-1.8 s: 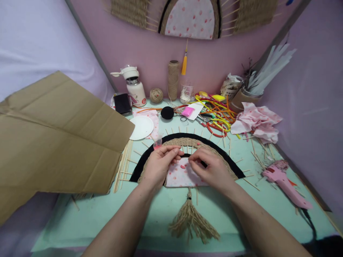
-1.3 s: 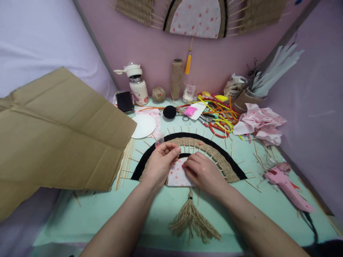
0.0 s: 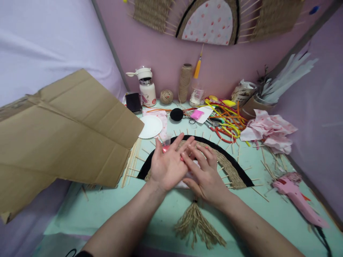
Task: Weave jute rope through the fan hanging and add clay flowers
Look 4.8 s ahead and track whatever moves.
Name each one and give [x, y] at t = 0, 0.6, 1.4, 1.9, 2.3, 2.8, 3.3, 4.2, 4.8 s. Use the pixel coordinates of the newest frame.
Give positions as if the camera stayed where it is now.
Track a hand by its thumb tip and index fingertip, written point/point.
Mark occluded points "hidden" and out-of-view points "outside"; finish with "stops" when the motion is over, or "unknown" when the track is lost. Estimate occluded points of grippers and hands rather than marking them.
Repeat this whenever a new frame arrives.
small pink clay piece: hidden hidden hidden hidden [187, 163] [190, 162] [222, 141] [208, 144] [209, 146]
left hand: [160, 137]/[184, 133] [167, 140]/[188, 139] [163, 138]/[186, 136] [161, 138]/[185, 137] [162, 139]/[186, 137] [167, 140]/[191, 139] [165, 139]/[182, 138] stops
right hand: [181, 181]/[179, 157] [181, 186]/[176, 160] [183, 183]/[179, 158] [184, 183]/[178, 162] [187, 174]/[182, 157] [193, 165]/[185, 157] [222, 142]/[218, 140] [209, 145]/[205, 143] [215, 147]/[209, 143]

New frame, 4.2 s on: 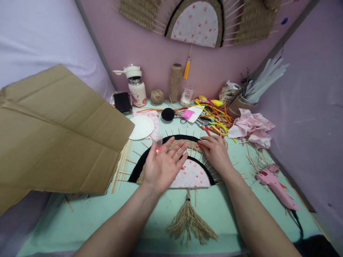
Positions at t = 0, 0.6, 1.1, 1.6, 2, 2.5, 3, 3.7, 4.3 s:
small pink clay piece: [183, 168] [183, 168] [183, 168] [183, 168] [180, 167] [188, 158] [191, 157] [192, 155] hidden
left hand: [157, 140]/[173, 137] [157, 139]/[173, 137] [158, 140]/[173, 138] [154, 140]/[166, 138] [156, 142]/[164, 141] [188, 154]/[189, 161] [189, 157]/[187, 155] [185, 159]/[188, 153] [162, 141]/[184, 141]
right hand: [200, 143]/[197, 142] [206, 145]/[200, 142] [205, 147]/[199, 145] [197, 151]/[193, 148] [182, 168]/[180, 169] [192, 159]/[190, 159] [196, 159]/[191, 153] [197, 159]/[191, 155] [177, 181]/[172, 159]

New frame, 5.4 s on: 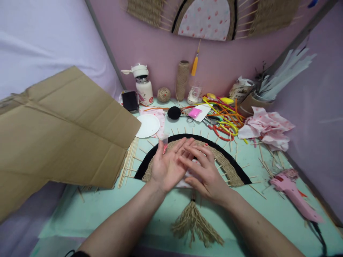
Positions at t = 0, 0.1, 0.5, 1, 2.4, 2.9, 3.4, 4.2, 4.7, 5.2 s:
small pink clay piece: hidden [182, 162] [181, 162] hidden [186, 161] [208, 135] [205, 141] stops
left hand: [164, 138]/[186, 137] [164, 139]/[187, 138] [162, 139]/[185, 137] [166, 139]/[189, 139] [169, 143]/[190, 140] stops
right hand: [185, 180]/[178, 159] [189, 177]/[182, 154] [183, 180]/[178, 159] [181, 188]/[175, 162] [190, 162]/[186, 160] [210, 133]/[208, 135] [205, 138]/[203, 140] [211, 138]/[204, 139] [214, 141]/[204, 141] [213, 140]/[205, 140]

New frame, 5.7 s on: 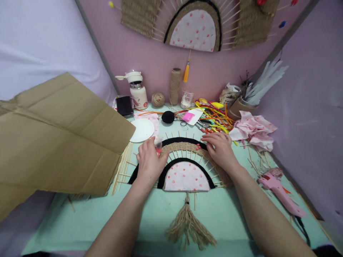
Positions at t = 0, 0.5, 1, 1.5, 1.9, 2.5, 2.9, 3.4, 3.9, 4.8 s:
small clear plastic bag of pink clay: [159, 148] [169, 144] [182, 153] [182, 153] [185, 153] [186, 154] [186, 153] stops
left hand: [165, 150]/[156, 137] [170, 150]/[167, 136] unknown
right hand: [207, 141]/[201, 141] [208, 142]/[200, 139] [200, 152]/[191, 150] [197, 156]/[189, 159] [190, 161]/[183, 155] [190, 163]/[185, 163] [192, 156]/[184, 152] [189, 158]/[182, 153] [186, 159]/[185, 156] [186, 158]/[186, 158]

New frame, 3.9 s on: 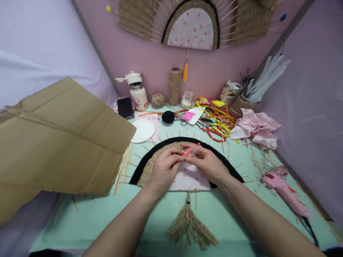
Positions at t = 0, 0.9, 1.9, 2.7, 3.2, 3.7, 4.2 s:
small clear plastic bag of pink clay: [188, 153] [188, 151] [184, 150] [186, 157] [167, 147] [164, 143] [164, 143]
small pink clay piece: hidden hidden hidden [191, 155] [196, 144] [188, 154] [185, 157]
left hand: [183, 159]/[188, 160] [181, 158]/[184, 159] [176, 154]/[178, 154] [181, 163]/[183, 162] [160, 148]/[161, 146] [187, 158]/[187, 157] [186, 158]/[187, 160]
right hand: [186, 158]/[185, 155] [186, 158]/[186, 158] [195, 149]/[190, 147] [190, 155]/[186, 153] [198, 143]/[198, 144] [189, 157]/[187, 154] [188, 161]/[184, 157]

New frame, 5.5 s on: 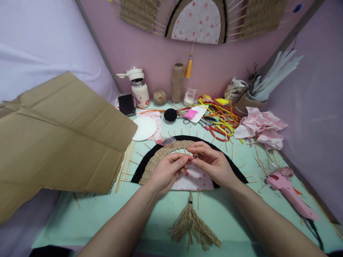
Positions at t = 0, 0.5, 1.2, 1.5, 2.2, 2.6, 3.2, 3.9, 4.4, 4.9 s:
small pink clay piece: [190, 158] [188, 159] [179, 155] [176, 153] [183, 155] [176, 160] hidden hidden [169, 169] hidden
left hand: [190, 157]/[192, 159] [190, 158]/[191, 160] [187, 156]/[182, 154] [177, 145]/[180, 156] [183, 153]/[182, 152] [177, 154]/[182, 151] [158, 141]/[180, 138] [162, 143]/[184, 142] [160, 143]/[182, 141] [170, 147]/[192, 148]
right hand: [192, 160]/[188, 152] [192, 160]/[189, 160] [191, 173]/[189, 175] [190, 174]/[187, 178] [187, 169]/[187, 173] [196, 156]/[193, 157] [174, 196]/[168, 165] [176, 202]/[167, 163] [185, 169]/[179, 165] [178, 174]/[174, 169]

